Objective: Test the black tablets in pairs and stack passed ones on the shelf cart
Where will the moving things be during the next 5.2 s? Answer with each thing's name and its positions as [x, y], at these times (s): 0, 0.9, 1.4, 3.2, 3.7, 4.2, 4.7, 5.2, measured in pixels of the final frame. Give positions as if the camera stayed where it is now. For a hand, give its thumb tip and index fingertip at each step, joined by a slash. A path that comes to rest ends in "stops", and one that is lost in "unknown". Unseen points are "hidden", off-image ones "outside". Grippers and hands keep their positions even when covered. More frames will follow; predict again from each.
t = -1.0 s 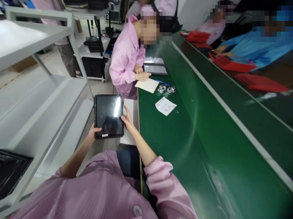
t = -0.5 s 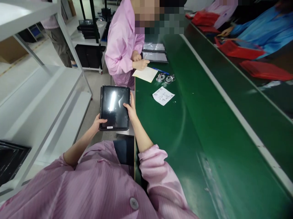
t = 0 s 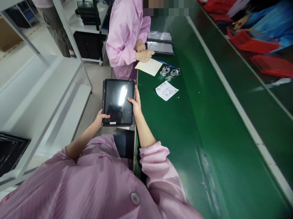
pair of black tablets: [119, 102] [118, 102] [118, 102] [100, 114] [114, 129] [121, 127] [125, 102] [127, 109]
right hand: [128, 97]/[134, 84] [128, 98]/[134, 84] [128, 97]/[135, 84] [113, 103]/[119, 89] [133, 99]/[126, 95] [143, 107]/[140, 107] [159, 103]/[151, 91] [160, 111]/[169, 101]

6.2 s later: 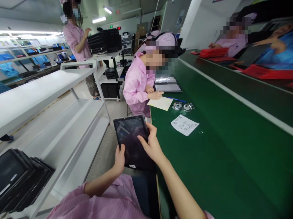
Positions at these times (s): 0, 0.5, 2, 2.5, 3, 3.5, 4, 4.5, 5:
pair of black tablets: [134, 142] [135, 144] [96, 132] [100, 132] [103, 131] [132, 134] [136, 136] [137, 135] [128, 145]
left hand: [123, 142]/[125, 141] [125, 144]/[127, 143] [93, 135]/[94, 137] unknown
right hand: [139, 135]/[145, 123] [141, 134]/[145, 122] [134, 144]/[136, 138] [134, 145]/[135, 139] [127, 145]/[126, 136] [144, 132]/[143, 129] [147, 133]/[149, 136] [148, 135]/[150, 136] [135, 139]/[144, 135]

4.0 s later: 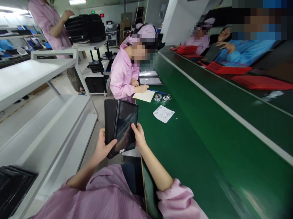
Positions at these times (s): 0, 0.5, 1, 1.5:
pair of black tablets: [122, 127] [123, 127] [115, 137] [104, 145]
left hand: [116, 138]/[109, 133] [116, 145]/[110, 133] [110, 140]/[108, 134] [97, 142]/[99, 145]
right hand: [132, 123]/[134, 126] [133, 125]/[135, 126] [122, 131]/[130, 126] [107, 145]/[114, 130]

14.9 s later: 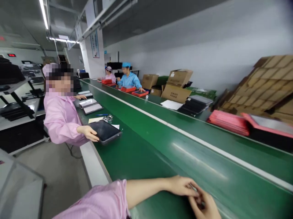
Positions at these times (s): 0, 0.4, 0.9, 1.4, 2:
black tablet: [104, 130] [104, 130] [104, 130] [104, 130] [119, 151]
left hand: [205, 201]/[203, 197] [199, 199]/[200, 192] [198, 199]/[198, 191] [168, 173]/[169, 167] [110, 144]/[108, 139]

